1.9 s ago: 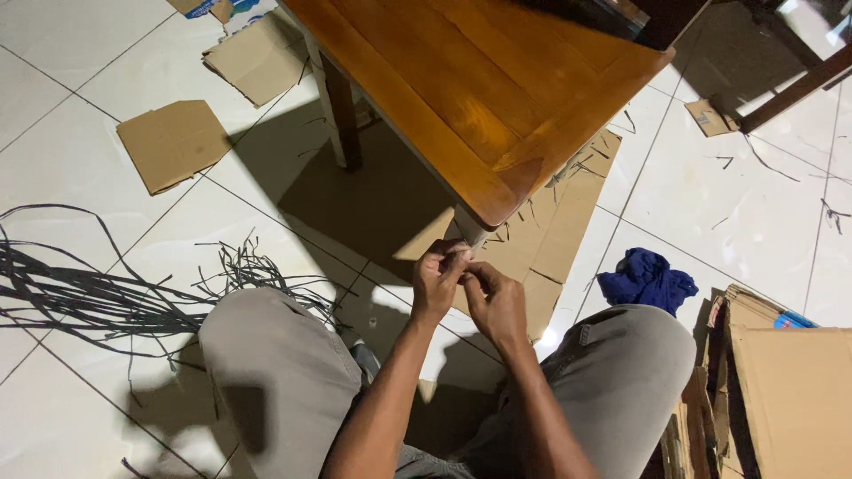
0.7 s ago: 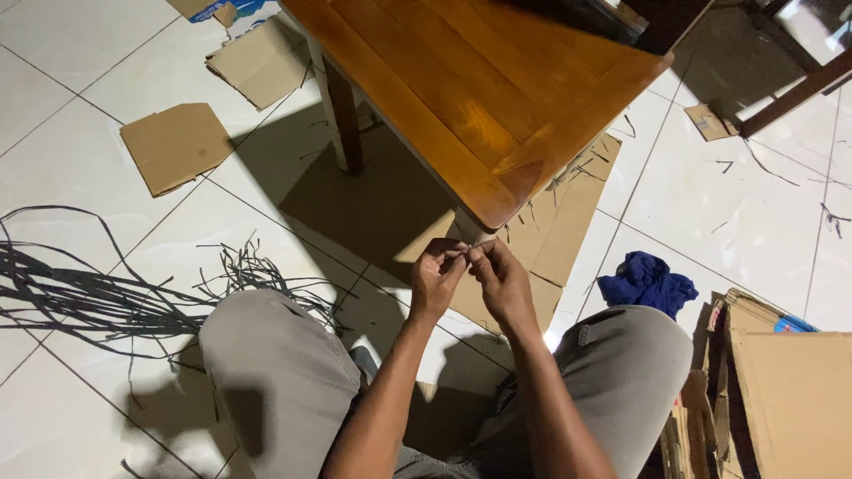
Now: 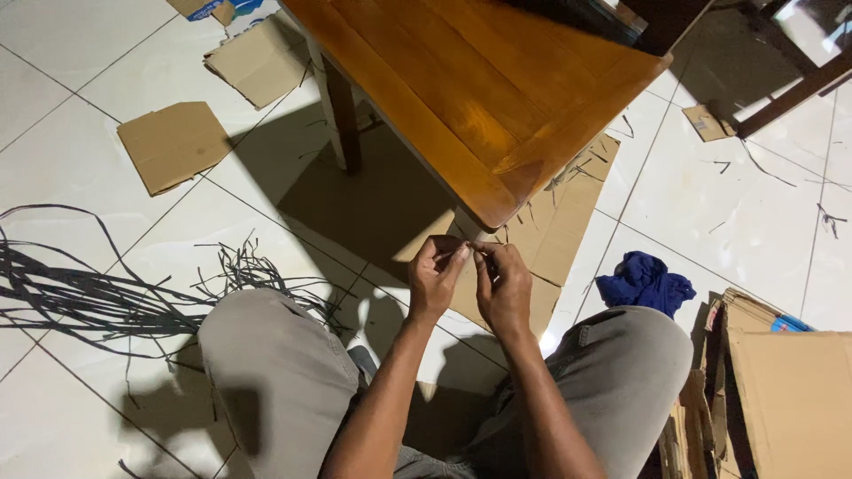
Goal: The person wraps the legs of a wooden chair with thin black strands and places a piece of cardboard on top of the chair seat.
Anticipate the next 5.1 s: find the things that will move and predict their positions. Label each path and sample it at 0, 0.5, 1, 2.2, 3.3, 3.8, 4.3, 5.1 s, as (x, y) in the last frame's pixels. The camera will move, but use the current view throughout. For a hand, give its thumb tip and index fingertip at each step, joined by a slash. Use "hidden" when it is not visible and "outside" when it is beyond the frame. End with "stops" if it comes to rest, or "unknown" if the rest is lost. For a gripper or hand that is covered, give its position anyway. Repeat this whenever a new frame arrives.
right hand: (477, 255)/(473, 247) (473, 256)/(473, 251) (475, 250)/(478, 252) (476, 251)/(474, 250) (492, 245)/(493, 239) (483, 252)/(480, 252) (487, 253)/(485, 254) (485, 244)/(484, 242)

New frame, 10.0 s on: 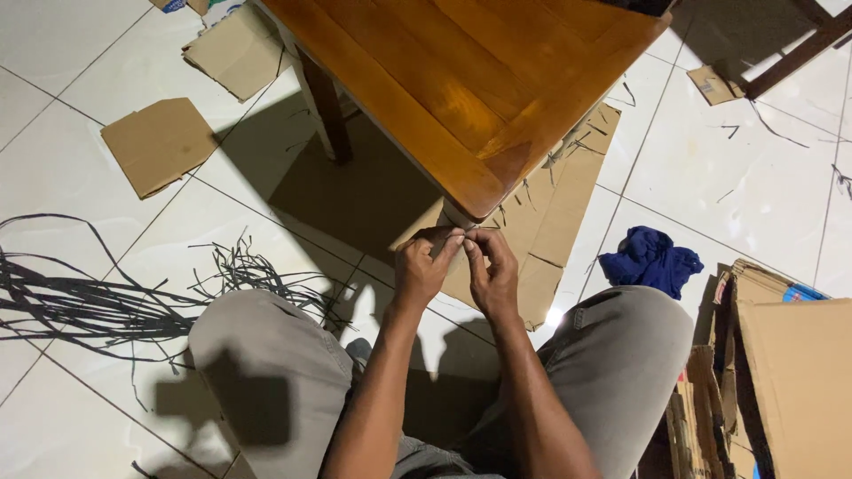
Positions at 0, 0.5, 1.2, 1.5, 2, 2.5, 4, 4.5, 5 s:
left hand: (462, 238)/(456, 241) (458, 238)/(459, 236) (456, 237)/(457, 233) (456, 237)/(455, 237) (455, 235)/(455, 236) (463, 246)/(464, 247) (463, 254)/(462, 252) (406, 277)/(405, 275) (341, 303)/(331, 297)
right hand: (468, 240)/(464, 239) (466, 244)/(465, 240) (477, 247)/(473, 250) (481, 250)/(475, 253) (485, 251)/(479, 256) (486, 251)/(480, 257) (460, 262)/(457, 265) (416, 289)/(419, 296) (384, 319)/(389, 316)

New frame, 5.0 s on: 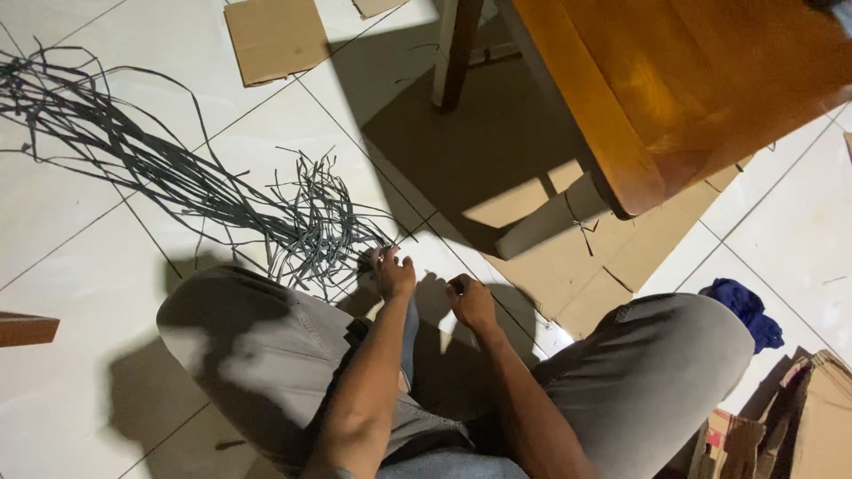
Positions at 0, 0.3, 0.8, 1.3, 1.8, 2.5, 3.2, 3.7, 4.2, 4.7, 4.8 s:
thin black strand: hidden (380, 248) (472, 257) (486, 259) (518, 268) (552, 270) (599, 228) (581, 230) (577, 230) hidden hidden
left hand: (408, 258)/(399, 249) (402, 246)/(392, 234) (469, 252)/(471, 243) (479, 239)/(466, 239) (517, 251)/(513, 247) (538, 261)/(531, 254) (555, 205)/(551, 197) (551, 207)/(552, 192) (549, 209)/(545, 191) (538, 212)/(530, 191) (534, 217)/(526, 194)
right hand: (450, 288)/(452, 286) (449, 293)/(452, 290) (477, 262)/(473, 265) (500, 265)/(491, 270) (544, 287)/(547, 279) (573, 289)/(561, 294) (610, 230)/(614, 224) (586, 235)/(584, 225) (583, 225)/(577, 222) (575, 224)/(572, 224) (575, 223)/(572, 223)

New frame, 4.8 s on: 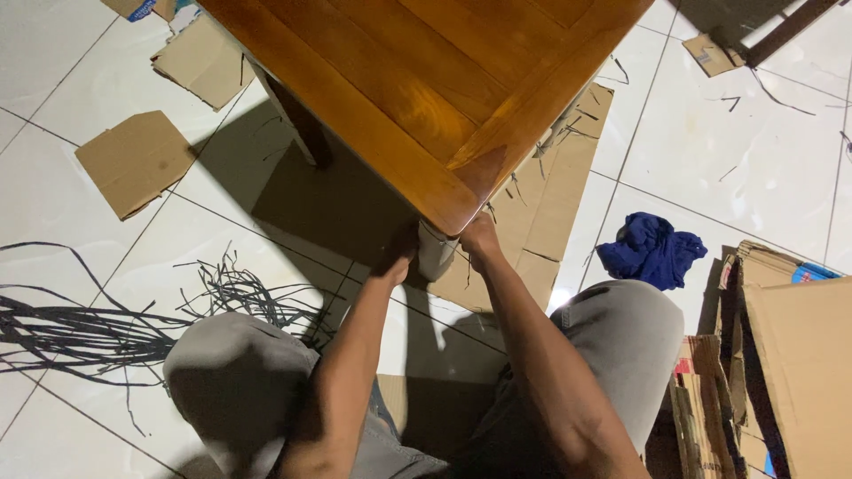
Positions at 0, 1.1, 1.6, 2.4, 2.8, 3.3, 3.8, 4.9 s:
thin black strand: hidden (458, 244) (440, 278) (435, 278) (438, 277) (432, 277) (427, 279) (436, 277)
left hand: (427, 230)/(415, 211) (411, 262)/(410, 260) (435, 275)/(437, 274) (439, 277)/(439, 274) (438, 284)/(439, 279) (430, 284)/(435, 277) (424, 286)/(426, 282) (429, 272)/(432, 270)
right hand: (458, 224)/(455, 226) (468, 256)/(470, 255) (444, 281)/(445, 281) (428, 299)/(425, 303) (446, 278)/(444, 277) (439, 282)/(434, 281) (431, 289)/(427, 279) (438, 280)/(439, 275)

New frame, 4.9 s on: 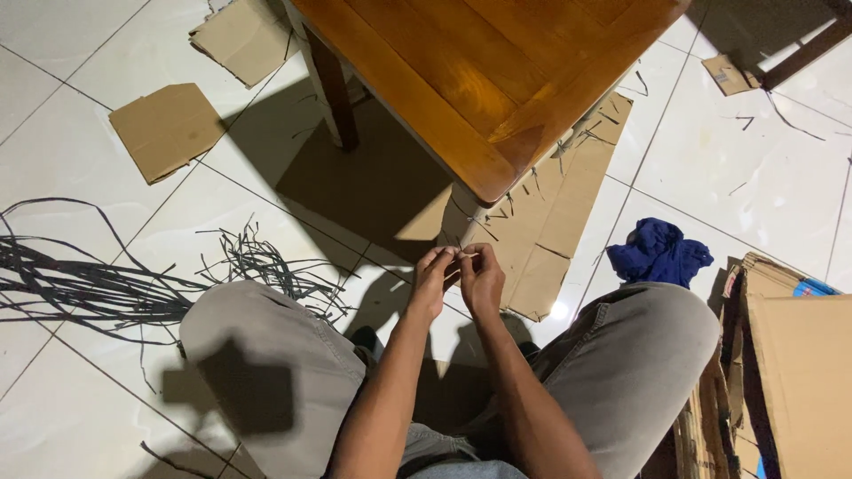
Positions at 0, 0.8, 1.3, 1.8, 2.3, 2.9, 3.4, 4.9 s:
left hand: (453, 249)/(456, 248) (450, 257)/(449, 253) (449, 243)/(443, 247) (441, 242)/(438, 246) (459, 256)/(458, 256) (455, 266)/(457, 263) (455, 271)/(458, 261) (457, 246)/(454, 252)
right hand: (463, 256)/(465, 251) (462, 257)/(463, 252) (476, 244)/(478, 249) (479, 238)/(484, 245) (472, 258)/(472, 267) (459, 252)/(460, 255) stops

